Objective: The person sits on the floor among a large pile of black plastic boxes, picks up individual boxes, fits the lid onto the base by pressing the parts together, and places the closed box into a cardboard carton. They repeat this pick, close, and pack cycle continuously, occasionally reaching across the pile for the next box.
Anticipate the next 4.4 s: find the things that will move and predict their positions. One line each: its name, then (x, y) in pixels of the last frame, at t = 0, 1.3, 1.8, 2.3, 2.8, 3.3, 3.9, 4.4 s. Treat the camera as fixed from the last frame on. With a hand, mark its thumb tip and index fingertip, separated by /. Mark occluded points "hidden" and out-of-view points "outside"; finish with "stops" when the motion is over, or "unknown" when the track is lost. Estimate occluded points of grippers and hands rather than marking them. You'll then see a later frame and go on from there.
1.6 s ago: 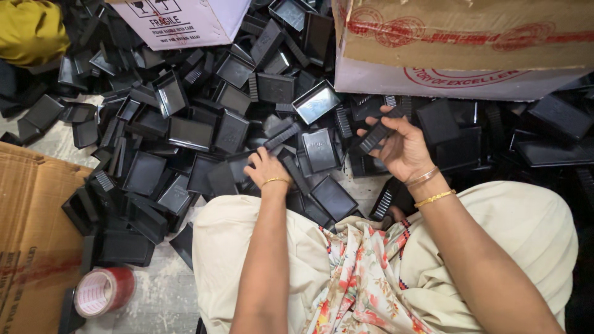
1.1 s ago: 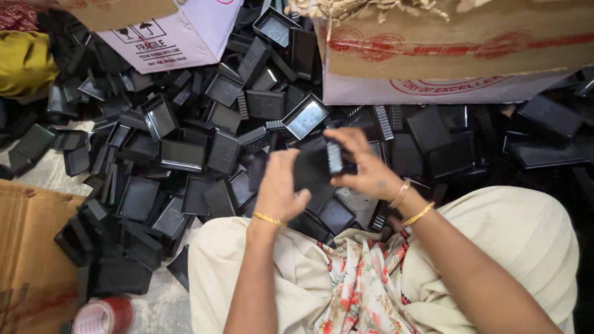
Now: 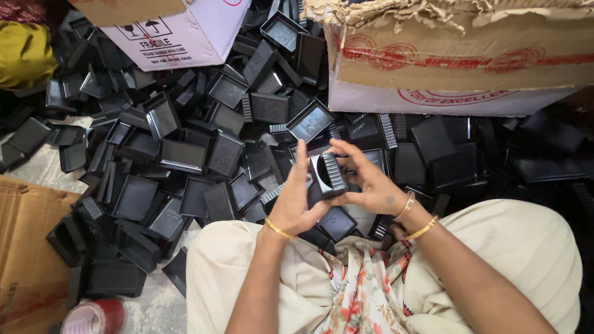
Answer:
black ribbed plastic box half: (332, 173) outside hidden hidden hidden hidden hidden hidden
black plastic box half: (316, 180) outside hidden hidden hidden hidden hidden hidden
black plastic box half: hidden (372, 169) (373, 160) (394, 154) (442, 117) (442, 118) (418, 125) (420, 122)
black plastic box half: hidden hidden hidden hidden hidden hidden (291, 214) (286, 192)
left hand: (326, 202)/(305, 144) (291, 161)/(289, 150) (340, 181)/(330, 153) (338, 185)/(341, 175) (334, 173)/(333, 165) (328, 198)/(323, 190) (384, 227)/(371, 200) (322, 195)/(307, 192)
right hand: (337, 204)/(331, 141) (518, 4)/outside (352, 194)/(364, 167) (363, 180)/(378, 154) (427, 136)/(458, 113) (428, 137)/(461, 113) (408, 144)/(439, 115) (409, 140)/(446, 111)

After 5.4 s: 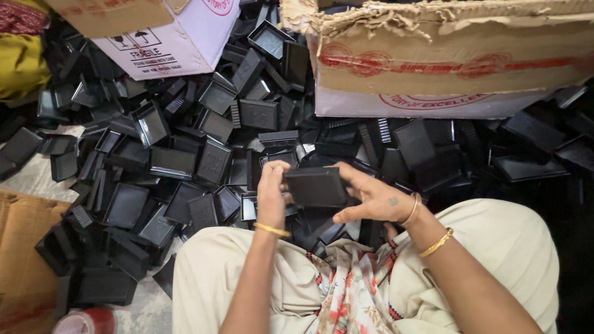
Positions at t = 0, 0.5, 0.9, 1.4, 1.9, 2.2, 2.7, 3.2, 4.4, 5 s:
black plastic box half: (317, 186) (328, 200) (329, 191) (328, 173) (325, 180) (329, 172) hidden hidden hidden hidden
black plastic box half: (295, 187) (307, 179) (309, 190) (311, 183) (318, 184) (326, 177) hidden hidden hidden hidden
black plastic box half: hidden hidden hidden hidden hidden hidden hidden (332, 165) (336, 177) (337, 177)
black plastic box half: hidden hidden hidden hidden hidden hidden hidden hidden (210, 148) (319, 188)
left hand: (279, 167)/(287, 171) (319, 190)/(306, 167) (321, 201)/(307, 174) (327, 203)/(314, 174) (335, 207)/(318, 173) (323, 187)/(310, 164) (159, 208)/(153, 203) (217, 194)/(201, 185) (222, 174)/(220, 161) (329, 213)/(320, 170)
right hand: (338, 223)/(317, 177) (347, 214)/(322, 163) (348, 209)/(329, 162) (337, 204)/(333, 145) (341, 185)/(339, 141) (342, 175)/(337, 154) (369, 25)/(385, 16) (322, 197)/(319, 175) (346, 196)/(347, 166) (333, 208)/(339, 157)

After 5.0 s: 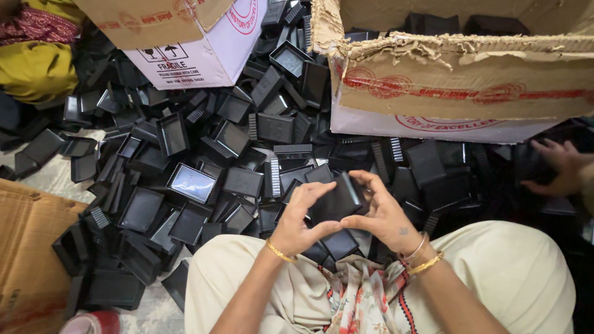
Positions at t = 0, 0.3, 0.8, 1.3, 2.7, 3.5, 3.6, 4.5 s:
black plastic box half: (347, 194) (347, 200) (340, 200) (524, 47) hidden hidden hidden hidden
black plastic box half: (329, 203) (331, 208) (340, 205) (522, 51) hidden hidden hidden hidden
black plastic box half: hidden hidden hidden hidden (301, 166) (335, 189) (334, 191) (339, 189)
left hand: (338, 229)/(331, 186) (333, 232)/(332, 193) (329, 215)/(325, 193) (256, 165)/(253, 160) (297, 179)/(289, 166) (340, 221)/(332, 182) (340, 223)/(330, 183) (342, 222)/(335, 179)
right hand: (342, 224)/(349, 174) (343, 228)/(349, 175) (346, 214)/(346, 192) (463, 104)/(493, 92) (358, 201)/(353, 164) (346, 207)/(364, 158) (345, 211)/(360, 154) (357, 182)/(356, 156)

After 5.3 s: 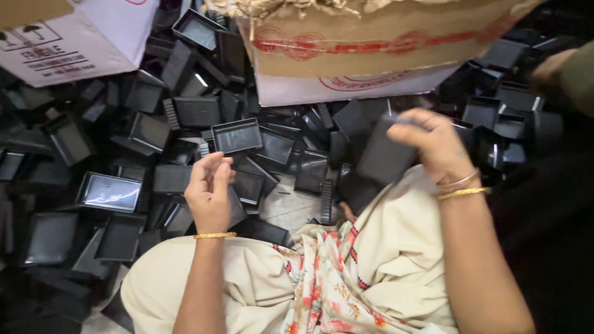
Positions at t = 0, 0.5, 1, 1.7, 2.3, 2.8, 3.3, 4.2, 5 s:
black ribbed plastic box half: hidden hidden hidden hidden hidden (285, 182) (263, 164) (268, 165) (296, 157)
black plastic box half: hidden hidden hidden hidden hidden hidden (349, 141) (322, 166) (302, 155)
left hand: (223, 165)/(221, 154) (250, 168)/(248, 161) (258, 169)/(256, 162) (284, 186)/(286, 180) (281, 182)/(281, 176) (296, 192)/(287, 161) (275, 168)/(256, 146) (284, 177)/(260, 153) (297, 188)/(276, 155)
right hand: (390, 137)/(389, 124) (332, 196)/(337, 164) unknown

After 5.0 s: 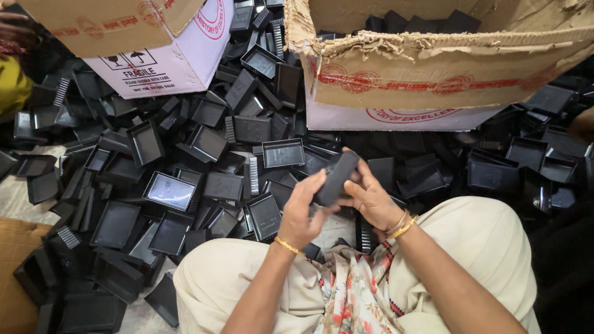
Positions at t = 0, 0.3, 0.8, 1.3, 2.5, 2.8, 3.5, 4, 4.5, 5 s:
black plastic box half: hidden hidden hidden hidden (328, 184) (333, 173) (308, 197) (318, 181) hidden hidden
black plastic box half: hidden hidden hidden hidden (186, 152) (238, 162) (296, 202) (319, 186) hidden hidden
left hand: (333, 210)/(318, 176) (314, 194)/(308, 178) (184, 186)/(183, 181) (138, 239)/(101, 256) (202, 162)/(197, 163) (242, 183)/(235, 178) (318, 219)/(296, 160) (304, 202)/(298, 179) (104, 270)/(90, 272) (122, 270)/(78, 285)
right hand: (347, 186)/(349, 153) (352, 176)/(349, 160) (355, 167)/(364, 144) (351, 220)/(347, 184) (325, 204)/(326, 164) (330, 185)/(333, 153) (314, 221)/(305, 173) (340, 183)/(336, 165) unknown

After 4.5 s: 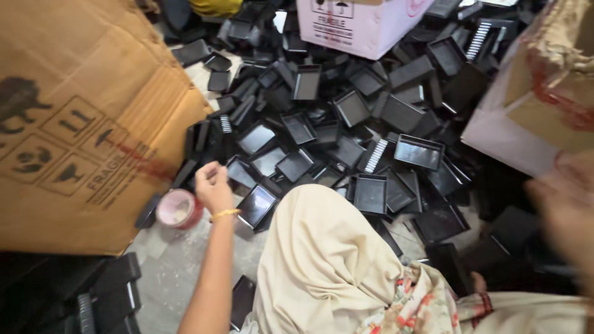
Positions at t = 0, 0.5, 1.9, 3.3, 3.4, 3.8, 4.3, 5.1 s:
black ribbed plastic box half: (440, 224) (439, 222) (445, 209) (447, 213) (445, 212) (467, 208) (453, 193) (468, 205)
black plastic box half: hidden (211, 172) (426, 202) (429, 211) (428, 211) (458, 211) (445, 200) (464, 201)
left hand: (229, 165)/(219, 161) (234, 173)/(205, 166) (433, 225)/(434, 163) (445, 237)/(443, 192) (451, 232)/(445, 191) (447, 230)/(453, 189) (426, 201)/(429, 173) (432, 226)/(440, 196)

